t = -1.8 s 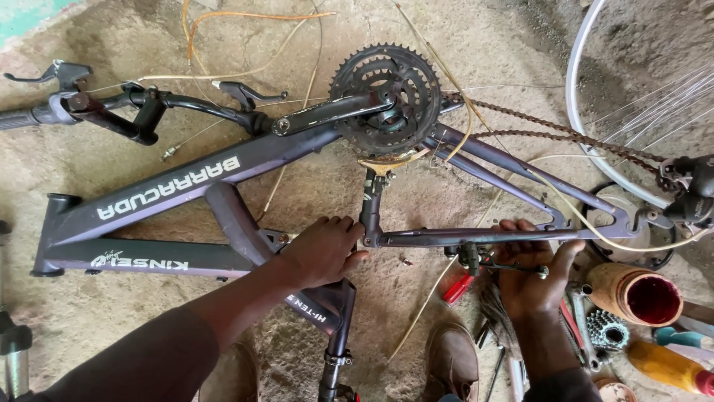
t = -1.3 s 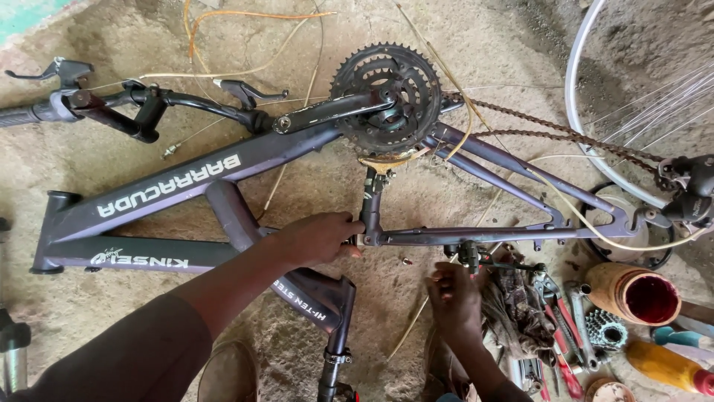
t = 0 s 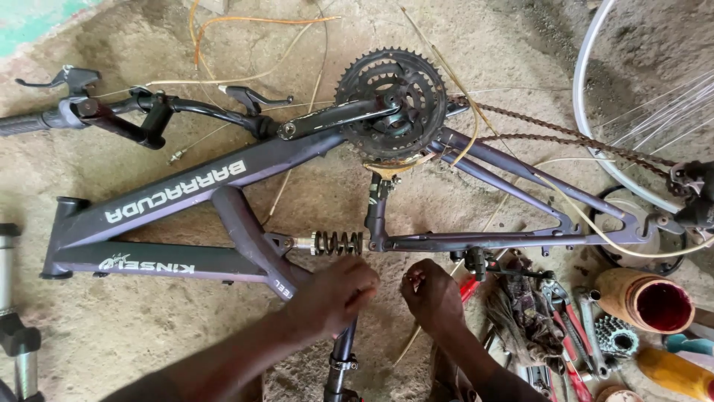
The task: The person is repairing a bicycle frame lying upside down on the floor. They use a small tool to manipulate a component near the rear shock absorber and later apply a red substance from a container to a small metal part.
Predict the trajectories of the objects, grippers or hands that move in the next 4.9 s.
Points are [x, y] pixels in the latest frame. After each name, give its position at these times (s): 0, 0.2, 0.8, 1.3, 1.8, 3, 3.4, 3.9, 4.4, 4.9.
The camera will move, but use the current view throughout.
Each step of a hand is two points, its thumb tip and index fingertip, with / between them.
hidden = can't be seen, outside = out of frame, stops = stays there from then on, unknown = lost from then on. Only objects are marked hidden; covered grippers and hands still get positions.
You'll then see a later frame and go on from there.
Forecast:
small metal bolt: [416, 283] [398, 286] [381, 287] [367, 239] [370, 241] hidden hidden hidden [374, 237] [374, 237]
dirty brown rag: [524, 318] [524, 318] [524, 318] [524, 318] [524, 318] [524, 318] [524, 318] [524, 318] [534, 344] [413, 372]
left hand: [369, 292]/[369, 294] [375, 320]/[381, 298] [383, 297]/[381, 288] [358, 249]/[360, 243] [363, 249]/[368, 244] [371, 240]/[373, 245] [368, 239]/[374, 244] [369, 255]/[380, 236] [410, 356]/[422, 323] [407, 343]/[399, 339]
right hand: [407, 282]/[413, 276] [393, 296]/[395, 290] [382, 292]/[381, 292] [394, 287]/[383, 281] [394, 285]/[382, 280] [397, 285]/[381, 284] [397, 286]/[382, 285] [452, 287]/[470, 277] [493, 318]/[491, 313] [426, 338]/[440, 336]

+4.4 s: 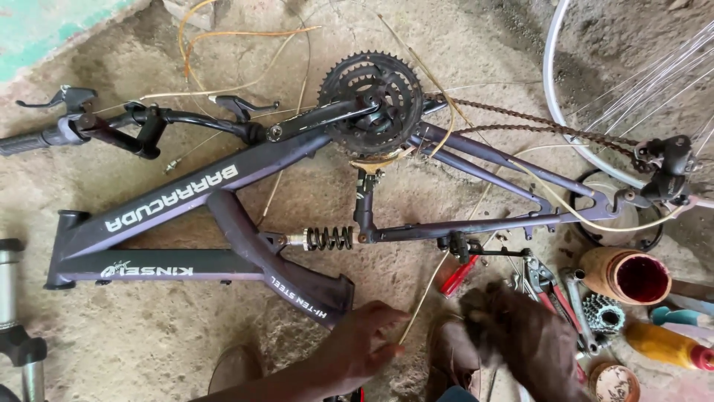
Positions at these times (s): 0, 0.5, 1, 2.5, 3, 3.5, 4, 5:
dirty brown rag: [496, 322] [401, 353] [424, 339] hidden [461, 337] stops
left hand: [400, 352]/[410, 319] [397, 340]/[388, 337] [343, 298]/[350, 305] [290, 247]/[276, 246] [279, 239]/[277, 242] [279, 241]/[279, 240] [281, 247]/[277, 237] [274, 248]/[273, 242]
right hand: [478, 310]/[477, 305] [415, 334]/[428, 331] [435, 328]/[431, 314] [305, 256]/[312, 248] [325, 310]/[318, 300] [464, 280]/[482, 280] [537, 262]/[514, 251] [566, 296]/[573, 295]

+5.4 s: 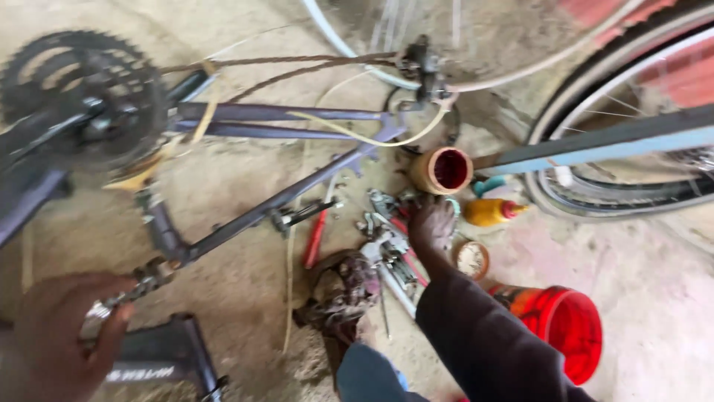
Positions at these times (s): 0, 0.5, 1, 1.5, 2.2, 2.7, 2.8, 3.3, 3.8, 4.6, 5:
metal socket wrench: hidden hidden [163, 284] [66, 310] [86, 283] [34, 314] [33, 313] [133, 264] [30, 321] [117, 266] [160, 301]
left hand: [123, 315]/[125, 288] [138, 337]/[144, 316] [126, 334]/[88, 319] [67, 359]/[33, 336] [60, 355]/[27, 335] [66, 355]/[24, 336] stops
right hand: [413, 206]/[423, 201] [422, 253]/[418, 212] [203, 291]/[203, 269] [143, 300]/[97, 272] [163, 282]/[152, 241] [148, 296]/[94, 278] [155, 295]/[106, 269] [215, 265]/[193, 229] [152, 296]/[104, 280] [221, 259]/[203, 226] [250, 278]/[232, 257]

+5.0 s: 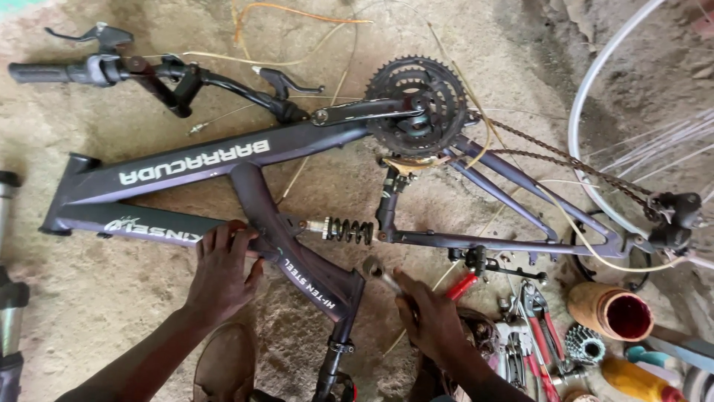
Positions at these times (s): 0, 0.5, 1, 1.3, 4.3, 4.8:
dirty brown rag: [477, 335] [456, 343] [480, 336] [409, 326] [533, 346] [533, 346]
metal socket wrench: [389, 284] [405, 295] stops
left hand: [261, 263]/[253, 234] [260, 266]/[253, 235] [315, 291]/[325, 274] [337, 328]/[354, 329] unknown
right hand: [400, 299]/[399, 273] [436, 354]/[457, 325] [467, 338]/[466, 344] [462, 282]/[434, 302] [486, 339]/[484, 337] [484, 278]/[489, 281]

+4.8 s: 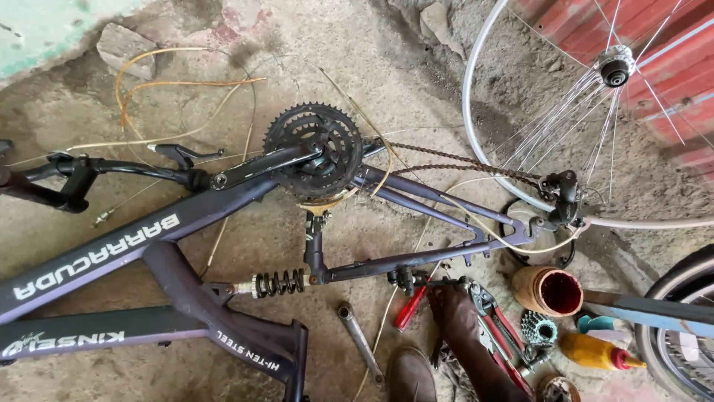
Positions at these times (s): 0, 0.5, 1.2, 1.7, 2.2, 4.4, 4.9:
small silver metal part: hidden hidden hidden [325, 369] [311, 355] hidden hidden
right hand: [430, 293]/[436, 293] [454, 288]/[450, 283] [452, 270]/[456, 271] [335, 363]/[335, 379] [366, 365]/[359, 363] [565, 324]/[566, 308] [572, 323]/[574, 307]

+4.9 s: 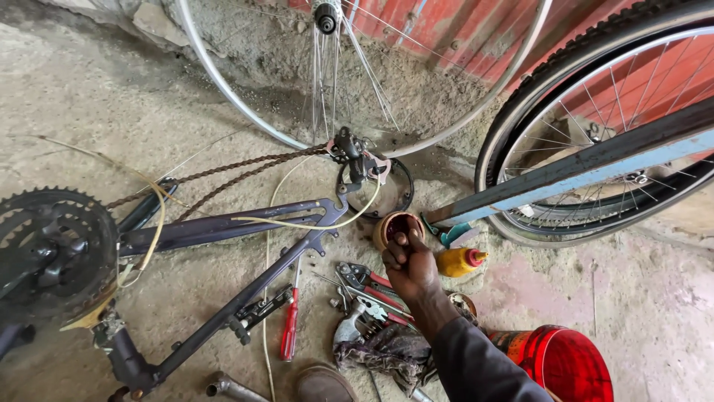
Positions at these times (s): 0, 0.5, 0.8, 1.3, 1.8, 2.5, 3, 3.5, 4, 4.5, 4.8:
right hand: [414, 230]/[411, 215] [363, 248]/[338, 223] [168, 363]/[131, 272] outside unknown

